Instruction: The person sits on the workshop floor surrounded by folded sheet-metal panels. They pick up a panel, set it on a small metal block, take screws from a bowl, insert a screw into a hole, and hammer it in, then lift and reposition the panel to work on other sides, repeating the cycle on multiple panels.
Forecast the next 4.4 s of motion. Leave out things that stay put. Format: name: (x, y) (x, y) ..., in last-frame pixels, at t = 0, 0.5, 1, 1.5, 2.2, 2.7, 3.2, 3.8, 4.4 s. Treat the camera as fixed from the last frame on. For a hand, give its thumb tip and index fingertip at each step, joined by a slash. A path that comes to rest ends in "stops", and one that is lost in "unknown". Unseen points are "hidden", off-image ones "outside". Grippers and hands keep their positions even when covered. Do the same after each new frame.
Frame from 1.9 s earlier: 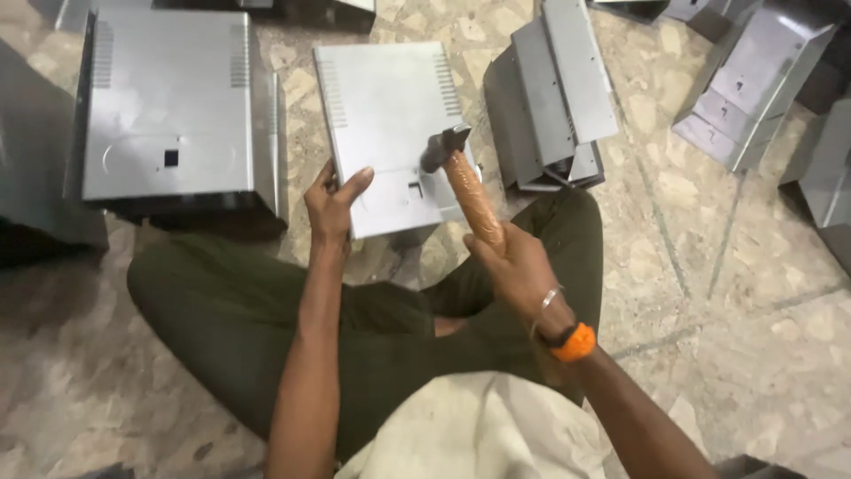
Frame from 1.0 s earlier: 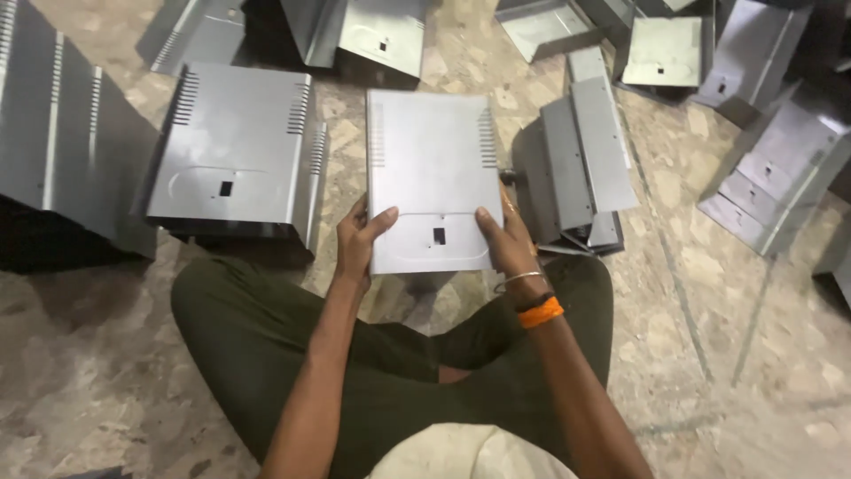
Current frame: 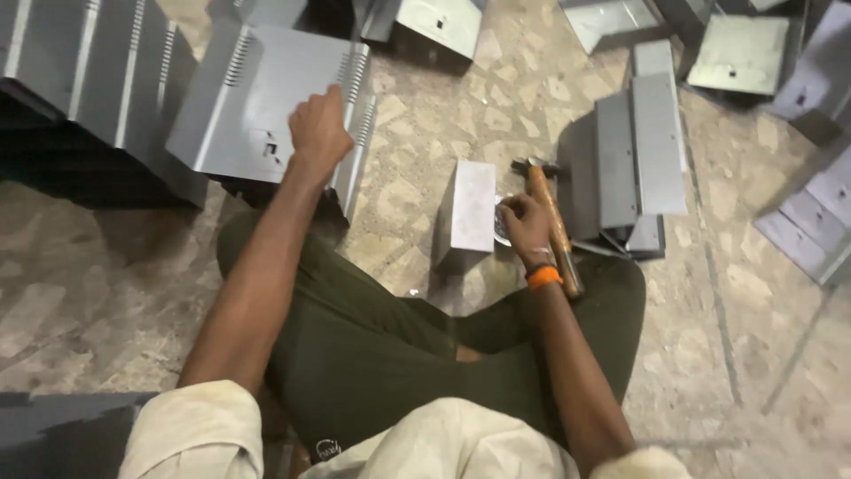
left hand: (337, 136)/(336, 108) (420, 197)/(419, 185) (421, 215)/(415, 205) (421, 219)/(420, 204) (423, 224)/(424, 205) stops
right hand: (501, 208)/(503, 205) (495, 232)/(498, 212) (501, 225)/(505, 223) (515, 206)/(512, 194) (456, 243)/(452, 232) (465, 231)/(474, 227) (463, 197)/(463, 197) (471, 241)/(462, 236) (462, 250)/(454, 236)

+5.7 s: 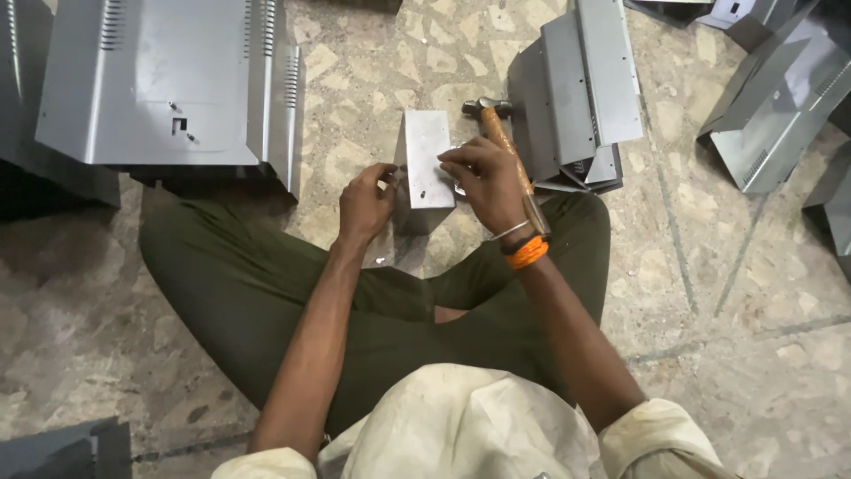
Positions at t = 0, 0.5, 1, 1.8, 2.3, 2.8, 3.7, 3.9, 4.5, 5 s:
folded grey vented metal panel: (608, 72) (608, 72) (612, 69) (604, 61) outside (752, 14) (446, 125) (440, 129) stops
left hand: (395, 185)/(394, 168) (396, 183)/(395, 167) (397, 187)/(397, 170) (613, 180)/(632, 114) (611, 174)/(619, 107) (583, 34)/outside (397, 168)/(379, 137) (392, 169)/(379, 141) stops
right hand: (446, 169)/(442, 157) (440, 160)/(442, 138) (641, 67)/(635, 73) (620, 79)/(612, 80) (775, 24)/(764, 17) (847, 30)/(832, 1) (489, 210)/(511, 159) (483, 214)/(506, 168) (483, 212)/(505, 170) (482, 203)/(502, 163)

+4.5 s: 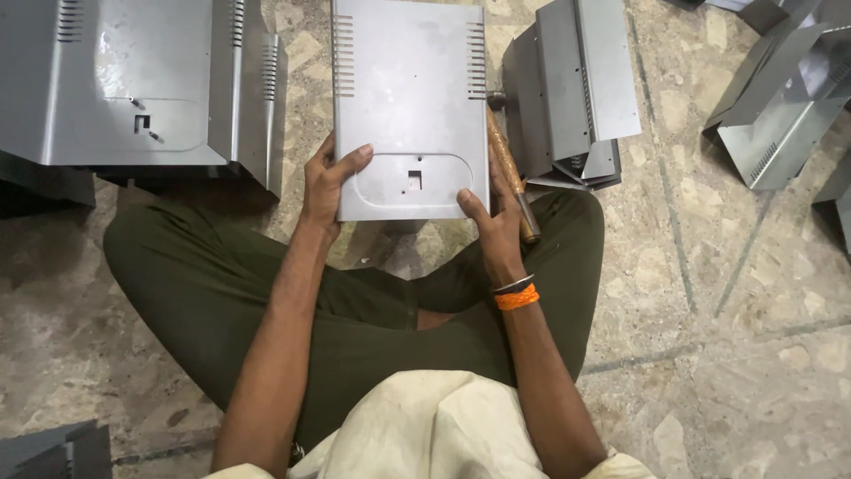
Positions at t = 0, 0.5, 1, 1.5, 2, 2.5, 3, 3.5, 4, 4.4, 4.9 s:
wooden-handled hammer: (507, 160) (507, 160) (507, 160) (507, 160) (501, 155) (512, 197) (735, 180) (553, 197) (636, 161) (595, 138) (534, 172)
right hand: (461, 194)/(486, 150) (460, 185)/(483, 144) (464, 179)/(483, 135) (472, 173)/(488, 136) (492, 151)/(507, 142) (494, 233)/(502, 228) (543, 243)/(545, 223) (498, 236)/(510, 219) (526, 217)/(523, 215) (553, 178)/(542, 192) (509, 164)/(514, 182)

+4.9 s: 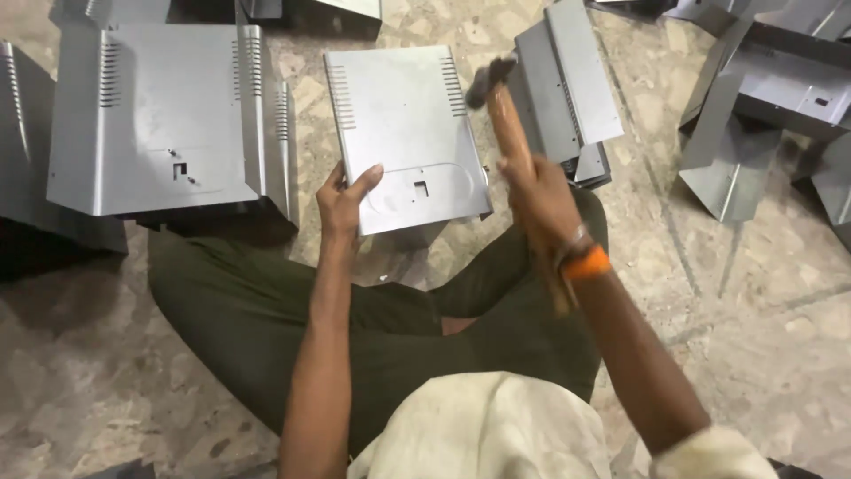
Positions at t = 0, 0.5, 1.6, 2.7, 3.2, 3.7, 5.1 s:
wooden-handled hammer: (523, 170) (503, 169) (488, 162) stops
folded grey vented metal panel: (406, 137) (403, 138) (155, 81) (144, 80) stops
small dark screw: hidden hidden hidden hidden hidden (441, 169) (405, 195)
left hand: (377, 170)/(361, 156) (372, 170)/(356, 156) (106, 113)/(65, 108) (370, 194)/(368, 184) (377, 199)/(372, 189) (375, 190)/(371, 181) (377, 190)/(373, 182)
right hand: (499, 164)/(506, 181) (497, 175)/(507, 166) (222, 134)/(244, 107) (446, 185)/(449, 165) (448, 174)/(446, 162) (453, 161)/(453, 151) (410, 195)/(407, 181)

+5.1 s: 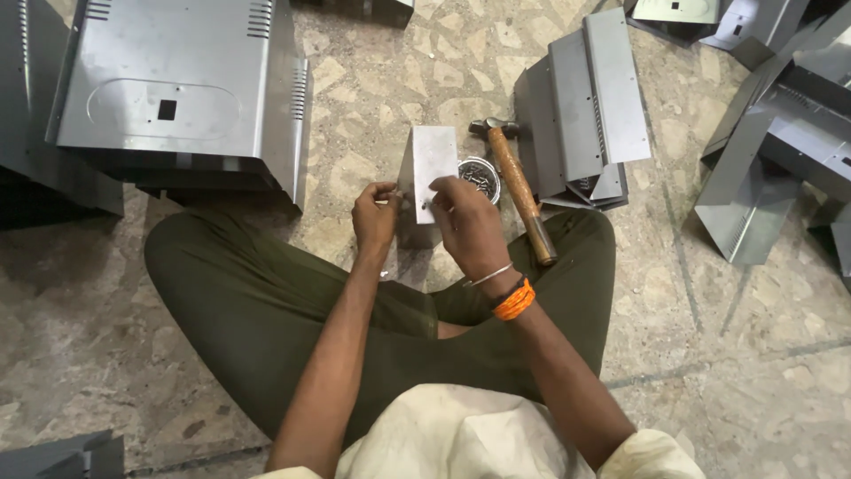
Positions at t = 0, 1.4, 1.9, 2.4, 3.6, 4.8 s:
folded grey vented metal panel: (604, 93) (604, 93) (604, 93) (593, 77) (559, 15) (420, 121)
small dark screw: (425, 205) (410, 197) (410, 197) (410, 197) hidden hidden
right hand: (433, 208)/(432, 193) (481, 232)/(484, 223) (563, 169)/(566, 166) (589, 128)/(632, 97) (619, 75)/outside (482, 198)/(489, 175)

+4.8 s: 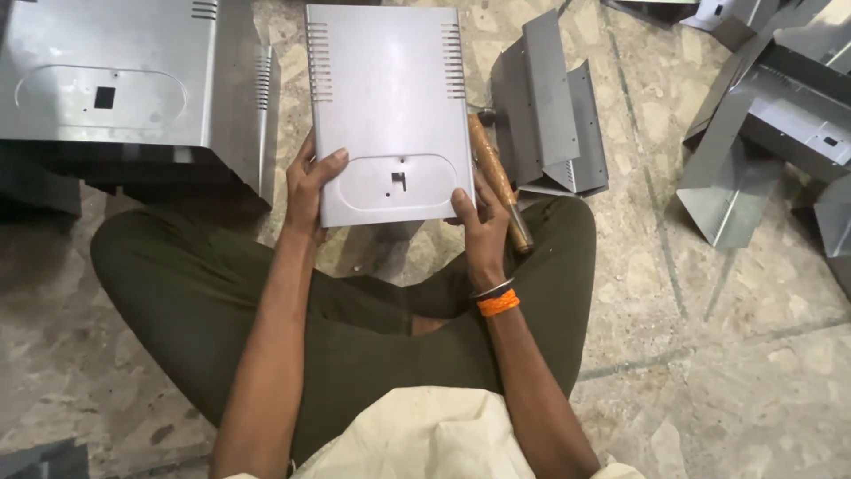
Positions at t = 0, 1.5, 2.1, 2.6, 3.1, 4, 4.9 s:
folded grey vented metal panel: (391, 114) (393, 122) (392, 124) (392, 125) (398, 125) (399, 126) (399, 134)
left hand: (343, 158)/(331, 122) (350, 167)/(329, 131) (349, 165)/(334, 131) (350, 167)/(330, 134) (353, 164)/(334, 137) stops
right hand: (458, 193)/(467, 168) (465, 196)/(469, 174) (465, 195)/(461, 180) (467, 196)/(460, 183) (470, 198)/(467, 185) (471, 197)/(466, 188) (486, 163)/(494, 149)

